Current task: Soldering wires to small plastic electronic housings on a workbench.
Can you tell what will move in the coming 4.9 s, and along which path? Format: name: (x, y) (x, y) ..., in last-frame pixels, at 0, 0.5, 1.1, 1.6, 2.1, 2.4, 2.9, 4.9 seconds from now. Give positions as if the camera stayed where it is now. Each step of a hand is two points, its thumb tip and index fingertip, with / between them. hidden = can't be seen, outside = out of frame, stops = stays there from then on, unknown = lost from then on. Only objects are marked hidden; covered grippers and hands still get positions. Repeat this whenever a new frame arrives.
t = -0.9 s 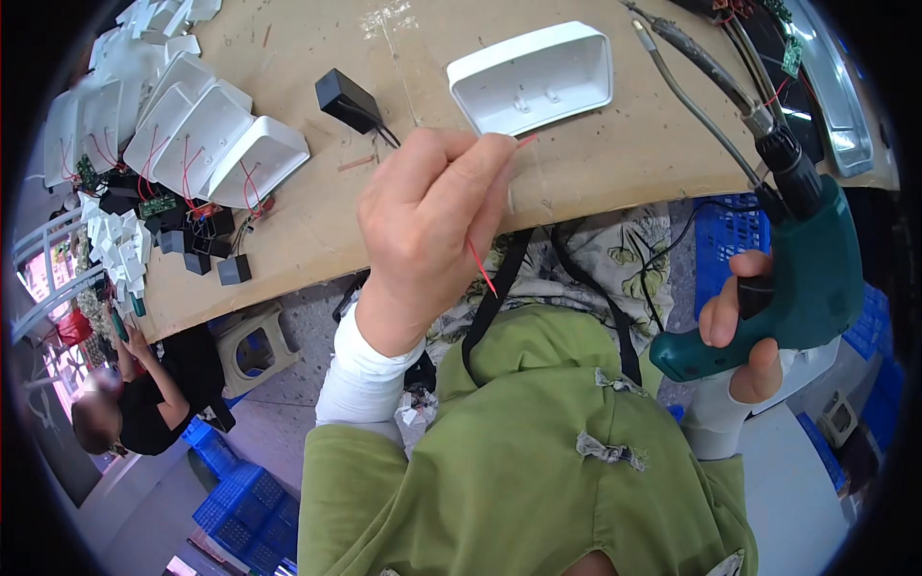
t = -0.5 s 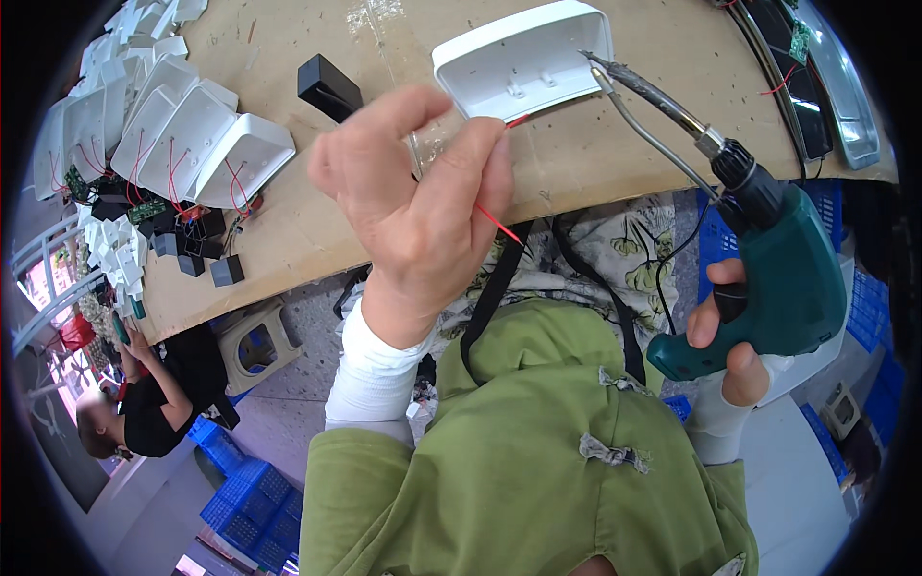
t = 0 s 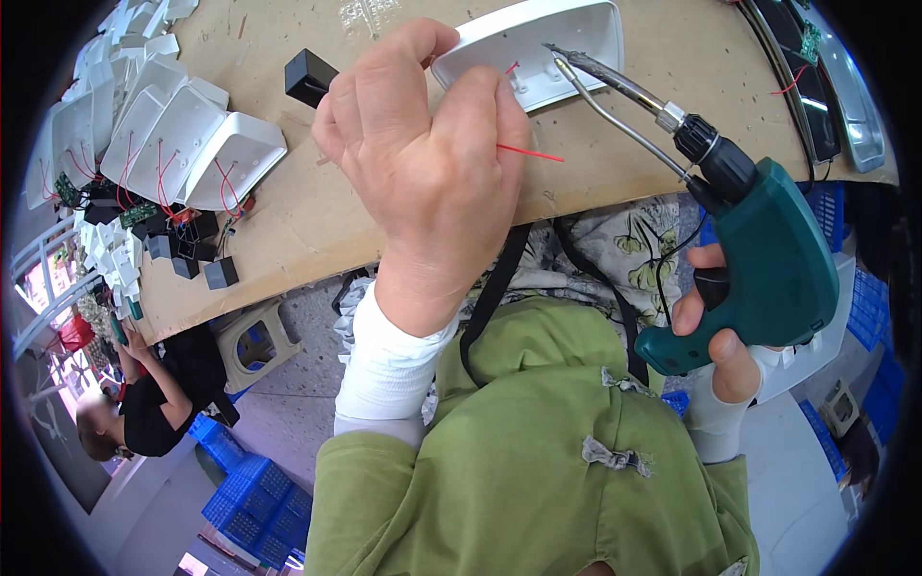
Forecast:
green soldering gun: (764, 245) (756, 236) (747, 230) (749, 226) (748, 225) (748, 225) (747, 225) (754, 232)
right hand: (715, 331)/(734, 223) (708, 325)/(728, 219) (703, 320)/(727, 211) (703, 318)/(731, 208) (701, 319)/(729, 210) (702, 318)/(725, 215) (699, 320)/(716, 229) (698, 331)/(725, 232)

